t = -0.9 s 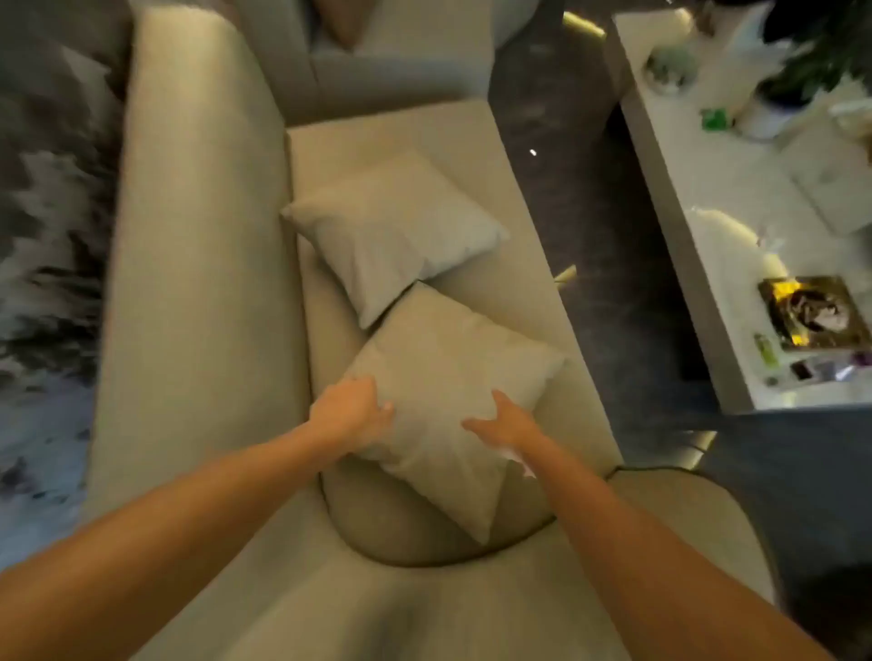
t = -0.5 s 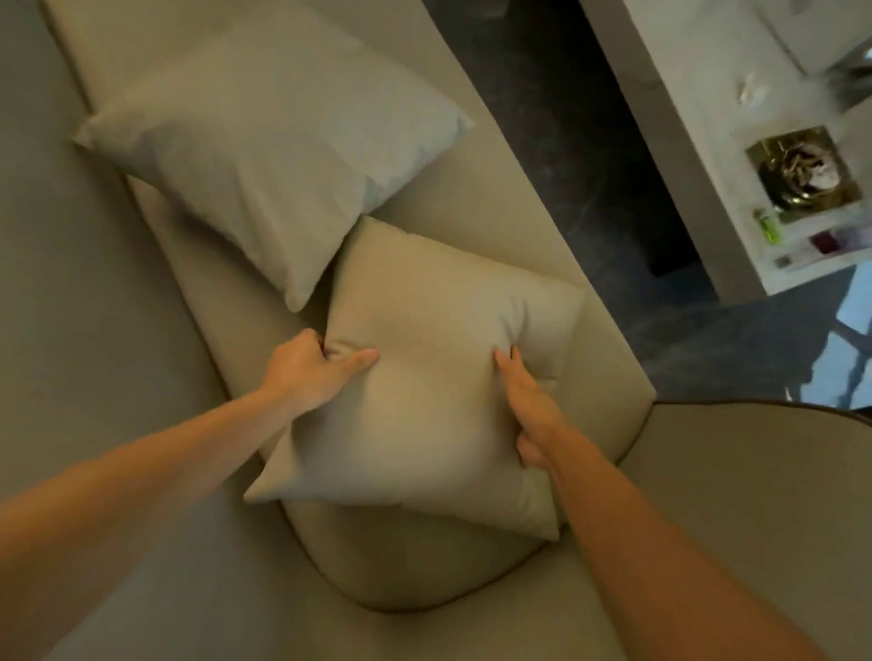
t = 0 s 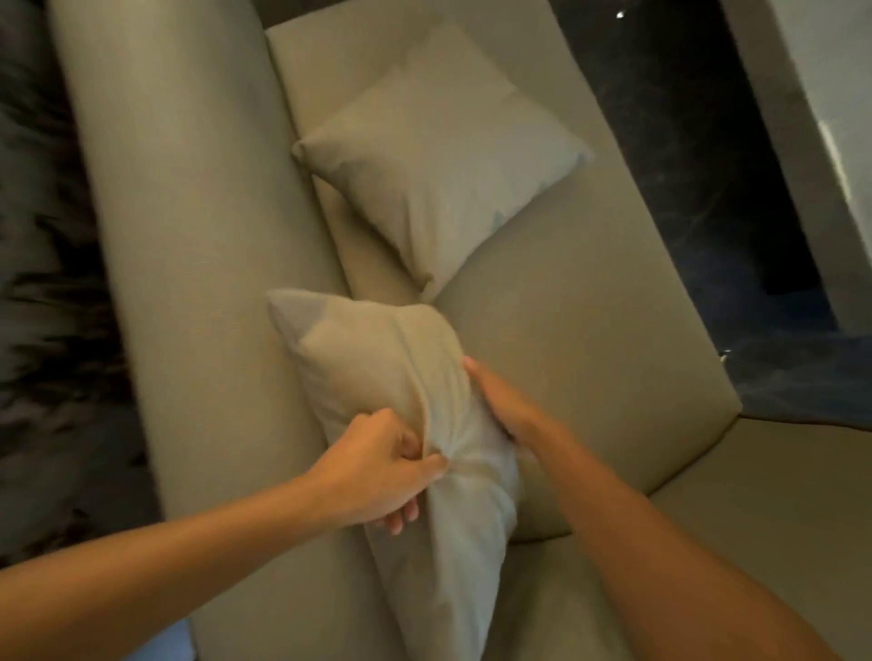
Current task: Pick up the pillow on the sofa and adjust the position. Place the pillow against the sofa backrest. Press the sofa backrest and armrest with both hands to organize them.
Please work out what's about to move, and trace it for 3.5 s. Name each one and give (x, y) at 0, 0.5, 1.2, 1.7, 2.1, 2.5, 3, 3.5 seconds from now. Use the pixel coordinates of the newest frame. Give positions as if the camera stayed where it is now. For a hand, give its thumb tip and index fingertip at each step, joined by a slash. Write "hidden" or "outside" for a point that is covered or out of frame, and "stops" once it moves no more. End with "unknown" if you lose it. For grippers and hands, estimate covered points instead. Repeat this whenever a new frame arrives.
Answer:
beige square pillow: (422, 436) (403, 349) stops
beige square pillow: (439, 157) (439, 157) (351, 88) (262, 92) (312, 152) stops
left hand: (446, 463)/(414, 506) (430, 197)/(419, 210) (306, 49)/(300, 63) (265, 171)/(250, 148) (284, 556)/(224, 522) outside outside (300, 640)/(210, 595)
right hand: (469, 358)/(466, 365) (489, 236)/(512, 236) (370, 144)/(364, 170) (332, 207)/(332, 219) (511, 551)/(502, 505) outside outside outside/(467, 583)

